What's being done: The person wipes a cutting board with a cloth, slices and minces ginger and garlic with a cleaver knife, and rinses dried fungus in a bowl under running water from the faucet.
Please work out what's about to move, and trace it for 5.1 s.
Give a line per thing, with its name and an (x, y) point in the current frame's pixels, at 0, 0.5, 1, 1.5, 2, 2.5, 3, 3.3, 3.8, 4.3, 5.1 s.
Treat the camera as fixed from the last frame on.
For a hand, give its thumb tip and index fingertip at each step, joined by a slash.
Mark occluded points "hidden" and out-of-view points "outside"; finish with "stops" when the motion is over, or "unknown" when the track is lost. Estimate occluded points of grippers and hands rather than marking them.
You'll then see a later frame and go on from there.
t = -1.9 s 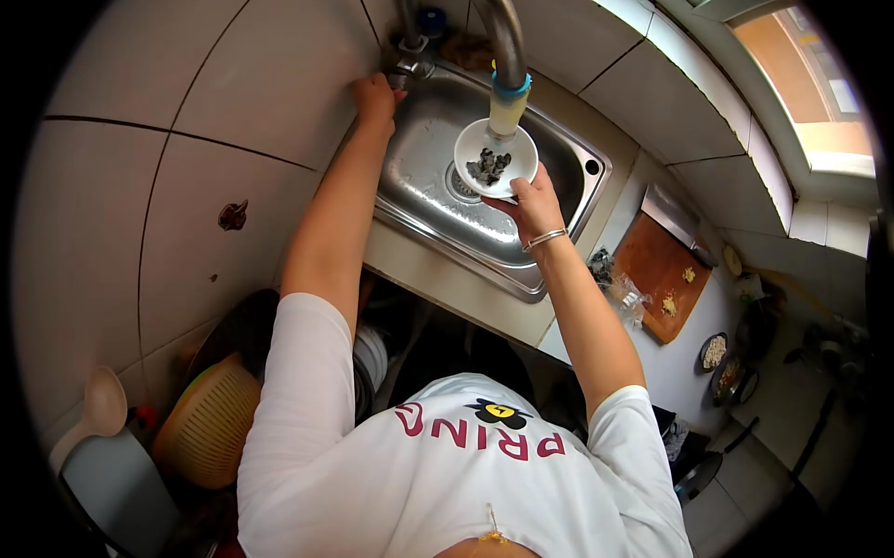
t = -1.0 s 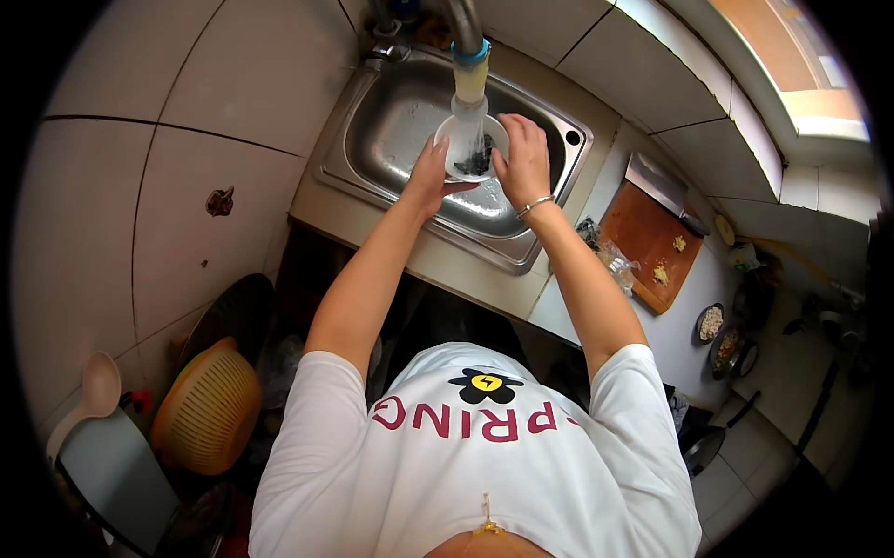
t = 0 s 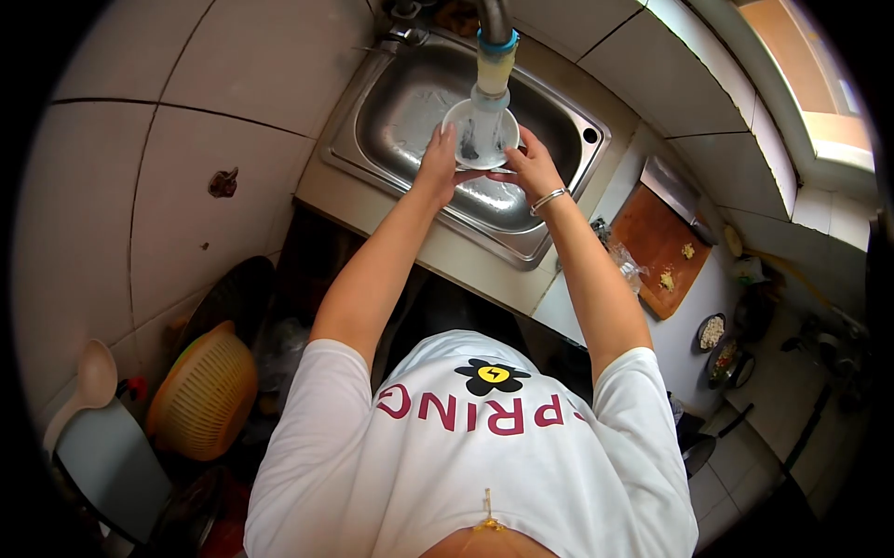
white bowl of dried fungus: (481, 135) (488, 134) (501, 139) (545, 150) (449, 196) (315, 201) (314, 191) stops
clear plastic bag of dried fungus: (617, 255) (617, 255) (617, 255) (617, 255) (617, 255) (617, 255) (617, 255) (617, 255) (613, 263) (585, 316) (543, 390)
left hand: (452, 122)/(464, 120) (373, 53)/(371, 54) (364, 25)/(369, 25) (516, 164)/(509, 142) (429, 221)/(415, 195) (317, 225)/(301, 213) (328, 222)/(323, 216) (505, 268)/(508, 246) (616, 296)/(625, 249) (586, 313)/(587, 293) (542, 376)/(533, 374)
right hand: (504, 148)/(503, 126) (512, 151)/(509, 125) (527, 158)/(525, 131) (572, 167)/(569, 140) (501, 200)/(500, 177) (509, 261)/(504, 247) (533, 287)/(530, 276) (581, 297)/(596, 283) (611, 279)/(609, 264) (632, 283)/(627, 283) (569, 406)/(542, 401)

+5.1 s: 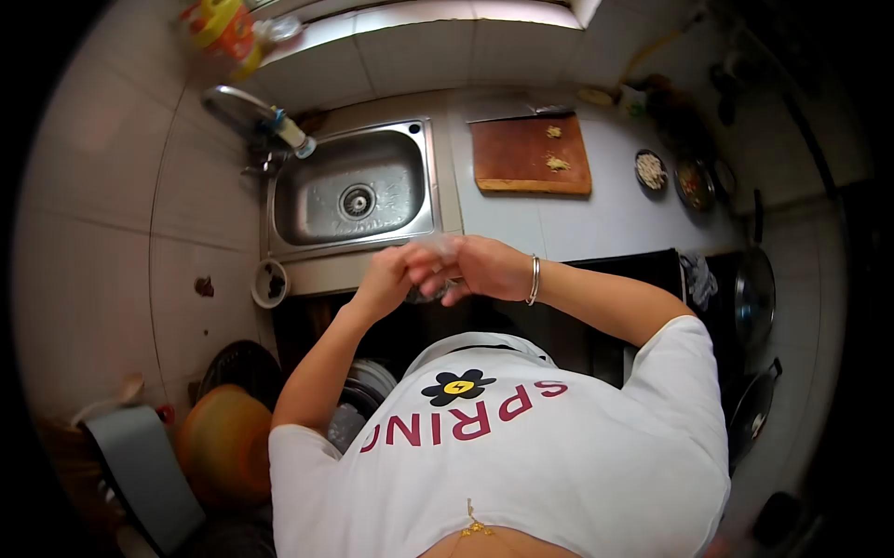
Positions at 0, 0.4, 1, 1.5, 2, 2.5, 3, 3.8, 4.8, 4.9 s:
clear plastic bag of dried fungus: (432, 265) (446, 306) (532, 334) (576, 269) (604, 311) (627, 361) (597, 333) (561, 392) (572, 376) (572, 368)
left hand: (428, 259)/(427, 266) (450, 283)/(454, 283) (544, 312)/(539, 311) (570, 273)/(561, 276) (589, 296)/(589, 294) (632, 336)/(633, 333) (596, 313)/(598, 311) (556, 399)/(557, 397) (570, 378)/(572, 371) (567, 373)/(569, 363)
right hand: (442, 251)/(425, 266) (470, 271)/(460, 267) (569, 303)/(569, 296) (609, 314)/(606, 315) (633, 307)/(635, 299) (640, 330)/(636, 324) (611, 323)/(616, 318) (568, 399)/(572, 397) (578, 375)/(578, 375) (585, 374)/(585, 374)

